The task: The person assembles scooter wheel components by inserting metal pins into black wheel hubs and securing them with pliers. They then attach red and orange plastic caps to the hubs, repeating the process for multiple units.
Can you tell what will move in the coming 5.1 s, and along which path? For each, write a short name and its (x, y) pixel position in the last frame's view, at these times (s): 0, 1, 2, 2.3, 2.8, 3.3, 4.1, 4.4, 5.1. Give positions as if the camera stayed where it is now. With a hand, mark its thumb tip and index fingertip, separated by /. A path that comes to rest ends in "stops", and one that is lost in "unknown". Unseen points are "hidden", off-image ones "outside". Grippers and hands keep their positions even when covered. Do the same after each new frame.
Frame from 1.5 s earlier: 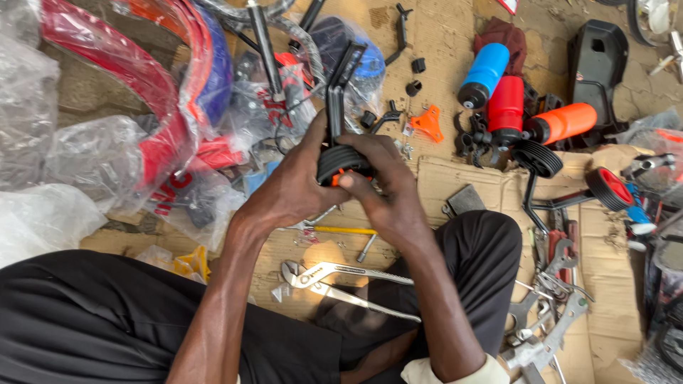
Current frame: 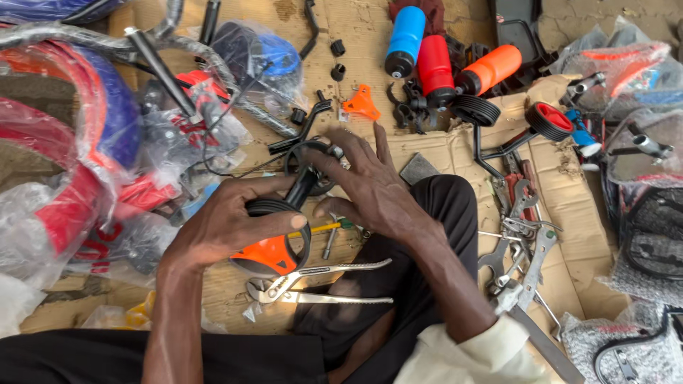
training wheel with orange cap and bracket: (272, 235) (548, 83) (516, 120) stops
black three-spoke plastic wheel: (307, 165) (307, 165) (309, 150) (312, 158) (393, 166) (390, 159) (385, 151) (322, 186) (299, 192)
bent black metal wheel bracket: (305, 126) (305, 126) (305, 126) (305, 126) (305, 126) (304, 135) (314, 120) (262, 188) (262, 219)
left hand: (298, 222)/(293, 188) (243, 158)/(289, 192) (183, 141)/(223, 155) (210, 147)/(252, 162) (225, 162)/(221, 155) (315, 107)/(320, 96) (313, 99)/(328, 105) (285, 198)/(262, 169) (288, 218)/(288, 194)
right hand: (320, 202)/(313, 155) (512, 128)/(506, 131) (294, 180)/(327, 126) (356, 144)/(286, 153) (432, 157)/(371, 155) (437, 168)/(377, 152) (424, 163)/(377, 146) (348, 210)/(329, 161) (305, 242)/(308, 160)

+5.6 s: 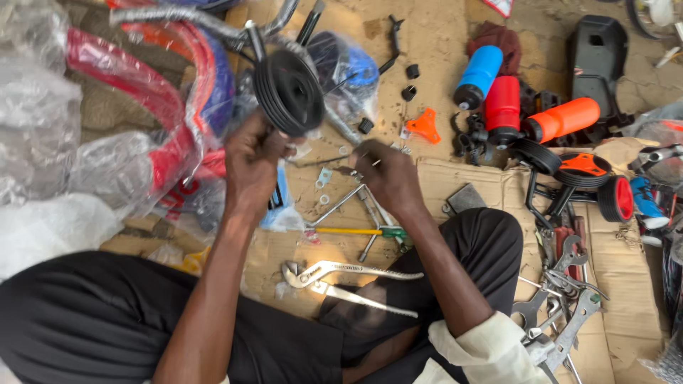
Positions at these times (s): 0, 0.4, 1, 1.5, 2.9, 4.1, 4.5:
black three-spoke plastic wheel: (289, 93) (283, 100) (313, 117) (288, 105) (288, 147) (289, 148) (270, 131)
bent black metal wheel bracket: (298, 182) (273, 162) (286, 159) (269, 159) hidden hidden hidden
small metal washer: hidden hidden (337, 116) (296, 106) (293, 154) (293, 154) (279, 135)
thin metal cotter pin: hidden hidden hidden hidden (306, 145) (297, 158) (282, 136)
left hand: (290, 124)/(294, 109) (309, 148)/(286, 105) (329, 165)/(307, 123) (300, 145)/(286, 106) (264, 140)/(286, 131) (289, 131)/(288, 124) (273, 130)/(266, 111)
right hand: (354, 161)/(358, 155) (321, 203)/(323, 199) (340, 123)/(344, 119) (344, 147)/(342, 141) (315, 143)/(322, 135) (308, 167)/(300, 146) (339, 234)/(338, 214)

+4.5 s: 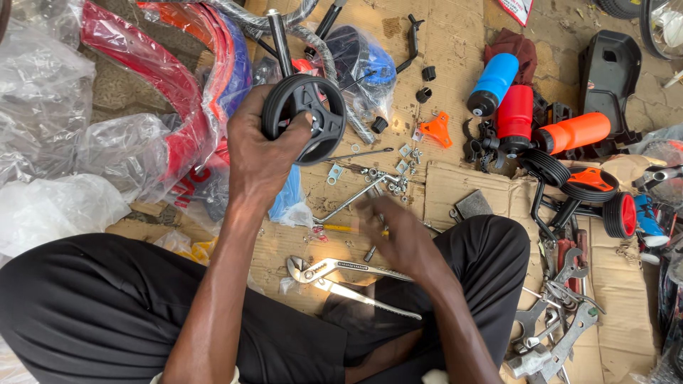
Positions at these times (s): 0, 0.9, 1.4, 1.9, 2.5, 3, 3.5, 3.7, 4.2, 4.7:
black three-spoke plastic wheel: (304, 119) (319, 131) (321, 130) (320, 130) (340, 139) (307, 116) (327, 129) (334, 131) (321, 163) (314, 175)
silver slip-joint pliers: (339, 278) (372, 217) (355, 212) (356, 209) (390, 174) (404, 196) (359, 208) (356, 214) (364, 223) (355, 242)
small metal washer: (313, 124) hidden hidden hidden hidden (314, 120) (320, 140) (323, 147) (328, 164) (321, 179)
thin metal cotter pin: (316, 125) (326, 134) (328, 138) (329, 136) (322, 129) (317, 123) (336, 137) (334, 146) (331, 166) (323, 180)
left hand: (308, 119)/(301, 98) (319, 133)/(312, 90) (319, 133)/(314, 90) (321, 133)/(316, 91) (340, 147)/(340, 104) (305, 120)/(288, 75) (328, 133)/(321, 91) (337, 141)/(335, 98) (288, 111)/(317, 129) (318, 124)/(323, 131)
right hand: (360, 229)/(359, 209) (361, 240)/(353, 225) (350, 222)/(333, 214) (353, 220)/(341, 208) (428, 196)/(411, 172) (390, 215)/(379, 210) (357, 215)/(336, 212) (349, 219)/(321, 227) (354, 238)/(342, 255) (344, 255)/(334, 272)

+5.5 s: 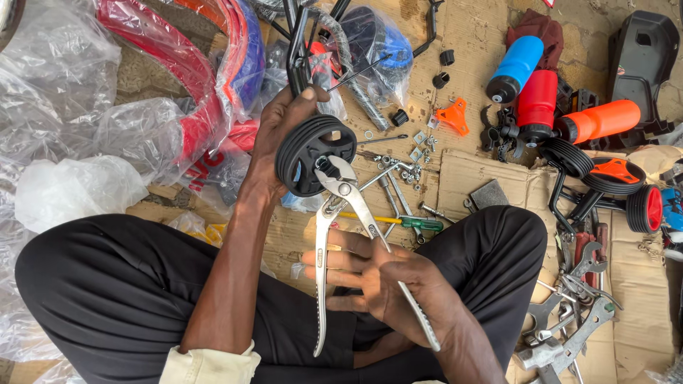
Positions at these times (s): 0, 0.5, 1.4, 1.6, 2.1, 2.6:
bent black metal wheel bracket: (296, 64) (318, 74) (281, 65) (292, 62) (311, 66) (304, 67)
left hand: (311, 89)/(326, 95) (328, 102)/(340, 114) (296, 84)/(314, 92) (306, 86)/(321, 94) (325, 97)/(337, 106) (318, 95)/(329, 99)
right hand: (378, 258)/(325, 227) (377, 246)/(330, 231) (360, 252)/(327, 235) (378, 252)/(327, 231) (376, 246)/(331, 227) (358, 241)/(330, 242)

